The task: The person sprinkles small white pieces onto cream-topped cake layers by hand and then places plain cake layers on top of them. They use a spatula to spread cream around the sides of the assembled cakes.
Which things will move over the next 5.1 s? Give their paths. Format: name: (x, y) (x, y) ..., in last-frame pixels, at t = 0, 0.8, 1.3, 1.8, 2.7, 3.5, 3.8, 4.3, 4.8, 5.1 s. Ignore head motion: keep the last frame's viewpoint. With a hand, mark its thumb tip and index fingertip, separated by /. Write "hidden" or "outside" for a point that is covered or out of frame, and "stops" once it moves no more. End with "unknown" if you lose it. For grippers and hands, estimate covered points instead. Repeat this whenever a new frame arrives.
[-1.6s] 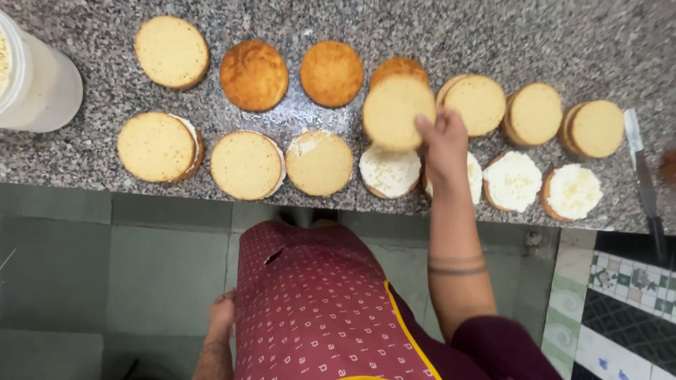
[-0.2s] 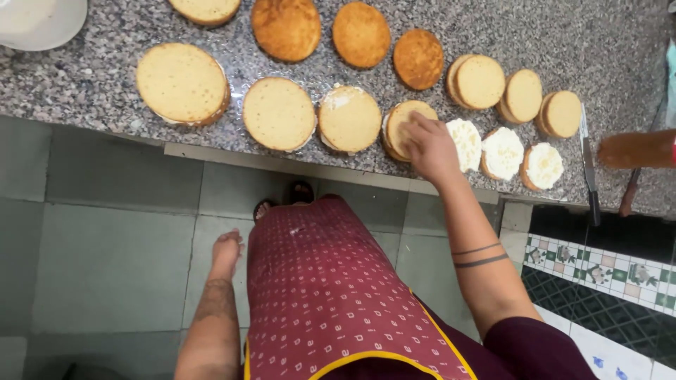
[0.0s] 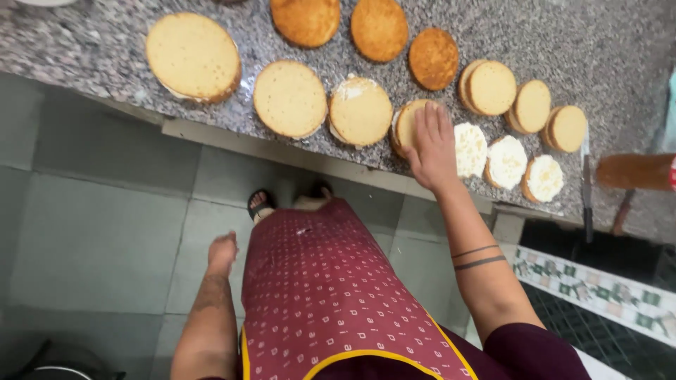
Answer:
plain round cake layer: (492, 87) (487, 85) (470, 146) (473, 150) (470, 147) stops
plain round cake layer: (533, 104) (533, 104) (533, 104) (533, 104) (533, 104) (527, 102) (540, 106) (511, 158) (523, 157) (518, 159)
left hand: (235, 233)/(237, 239) (325, 252)/(319, 254) (323, 243)/(323, 251) (313, 232)/(308, 235) (305, 230)/(304, 235) (307, 228)/(301, 231) (308, 224)/(302, 227) (310, 226)/(306, 231) (311, 221)/(307, 225) (308, 232)/(304, 237)
right hand: (406, 149)/(417, 115) (510, 99)/(529, 91) (513, 139)/(509, 130) (473, 180)/(485, 147) (468, 167)/(471, 139) (546, 116)/(562, 117) (567, 118)/(576, 116) (540, 164)/(550, 163) (513, 171)/(538, 146) (501, 178)/(522, 152)

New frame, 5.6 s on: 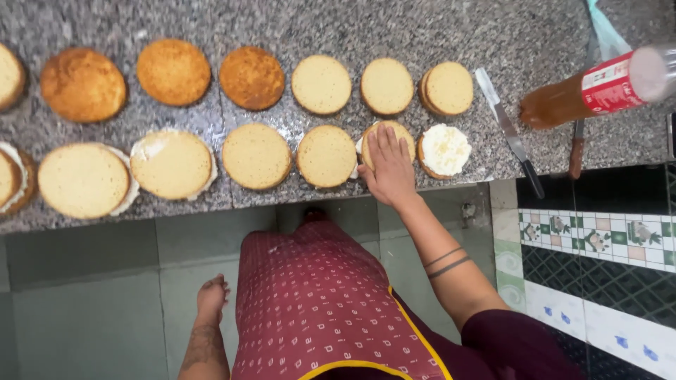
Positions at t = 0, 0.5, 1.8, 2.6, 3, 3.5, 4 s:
plain round cake layer: (449, 88) (449, 88) (456, 147) (453, 151) (451, 154) (454, 156) (469, 151)
left hand: (221, 277)/(224, 280) (229, 277)/(230, 281) (270, 244)/(269, 251) (267, 277)/(268, 282) (266, 277)/(268, 283) (278, 286)/(280, 289) (328, 282)/(324, 282)
right hand: (362, 168)/(373, 135) (418, 133)/(428, 111) (478, 147)/(488, 144) (434, 155)/(442, 128) (443, 155)/(454, 129) (446, 166)/(455, 141) (499, 158)/(512, 134)

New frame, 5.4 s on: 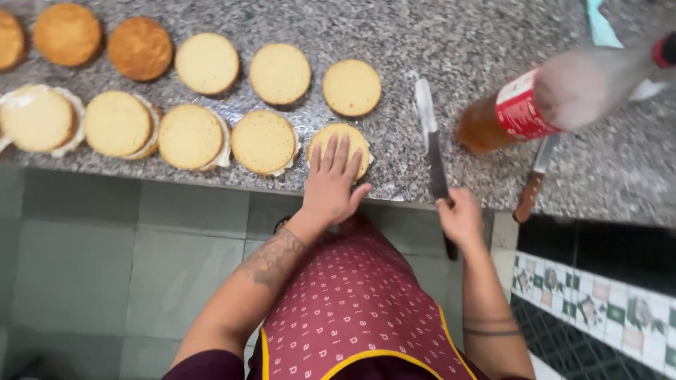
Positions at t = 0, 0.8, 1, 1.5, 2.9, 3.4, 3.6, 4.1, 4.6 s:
black-handled icing spatula: (436, 166) (423, 203) (436, 159) (290, 116) (440, 254) (411, 188) (405, 188) (411, 165) (407, 216)
left hand: (368, 188)/(357, 152) (248, 218)/(253, 217) (217, 227)/(223, 228) (228, 317)/(233, 323) (363, 193)/(366, 142) (373, 199)/(372, 148) (375, 199)/(374, 148) (385, 185)/(374, 139) (381, 184)/(372, 141)
right hand: (440, 203)/(444, 196) (434, 258)/(441, 238) (456, 183)/(457, 168) (256, 125)/(262, 130) (430, 302)/(442, 284) (433, 236)/(435, 212) (430, 218)/(425, 193) (455, 191)/(444, 169) (440, 251)/(434, 230)

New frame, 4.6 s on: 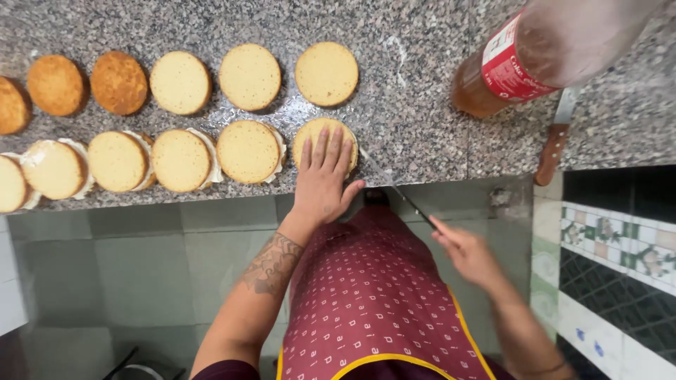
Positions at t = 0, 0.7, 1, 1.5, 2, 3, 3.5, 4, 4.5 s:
black-handled icing spatula: (407, 201) (427, 103) (414, 164) (410, 255) (399, 245) (258, 198) (220, 140) (220, 130) (168, 130)
left hand: (362, 182)/(347, 138) (283, 228)/(280, 214) (280, 235)/(279, 230) (269, 218)/(270, 219) (274, 221)/(275, 222) (276, 271)/(282, 274) (269, 264)/(273, 267) (235, 242)/(239, 234) (258, 200)/(228, 159)
right hand: (441, 236)/(433, 214) (430, 152)/(440, 118) (419, 197)/(429, 170) (411, 297)/(412, 274) (413, 284)/(420, 264) (280, 212)/(261, 195) (222, 145)/(238, 139) (227, 124)/(223, 100) (164, 123)/(167, 112)

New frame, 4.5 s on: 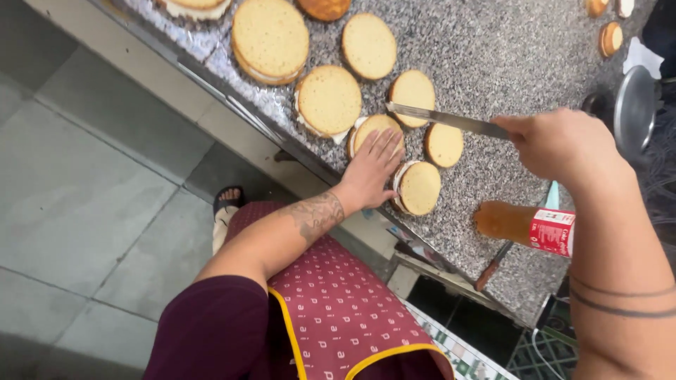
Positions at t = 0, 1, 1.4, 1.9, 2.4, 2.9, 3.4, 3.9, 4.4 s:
black-handled icing spatula: (475, 126) (446, 182) (535, 162) (455, 181) (445, 138) (448, 123) (407, 185) (396, 216) (438, 173)
left hand: (396, 197)/(400, 150) (343, 234)/(339, 227) (403, 178)/(406, 168) (383, 120)/(391, 120) (205, 119)/(235, 125) (192, 169)/(216, 170) (238, 202)/(253, 204) (277, 202)/(282, 209) (311, 201)/(306, 205)
right hand: (525, 139)/(496, 121) (488, 181)/(455, 179) (573, 173)/(557, 167) (485, 179)/(484, 194) (486, 183)/(471, 155) (507, 137)/(459, 123) (459, 215)/(445, 203) (425, 244)/(420, 239) (454, 217)/(453, 198)

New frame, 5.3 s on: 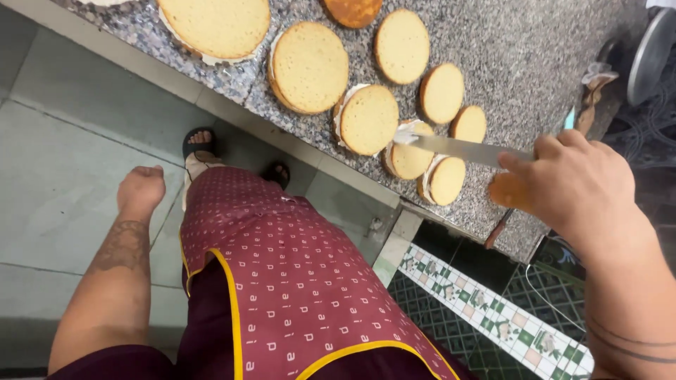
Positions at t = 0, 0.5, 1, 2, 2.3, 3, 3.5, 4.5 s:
plain round cake layer: (412, 151) (412, 151) (412, 151) (412, 151) (412, 151) (424, 152) (445, 167) (461, 172)
plain round cake layer: (448, 179) (448, 179) (448, 179) (447, 182) (453, 183) (476, 195) stops
black-handled icing spatula: (491, 155) (513, 189) (455, 255) (401, 250) (404, 240) (401, 220) (396, 255) (378, 210)
left hand: (161, 169)/(155, 175) (348, 206)/(343, 192) (431, 205)/(442, 163) (456, 233)/(470, 198) (463, 229)/(474, 197) (433, 196)/(447, 159) (447, 209)/(456, 179) (408, 169)/(414, 131)
right hand: (501, 199)/(505, 163) (547, 247)/(542, 229) (447, 279)/(441, 279) (400, 267)/(394, 262) (401, 255)/(396, 249) (403, 240)/(396, 234) (399, 271)/(391, 269) (386, 224)/(377, 214)

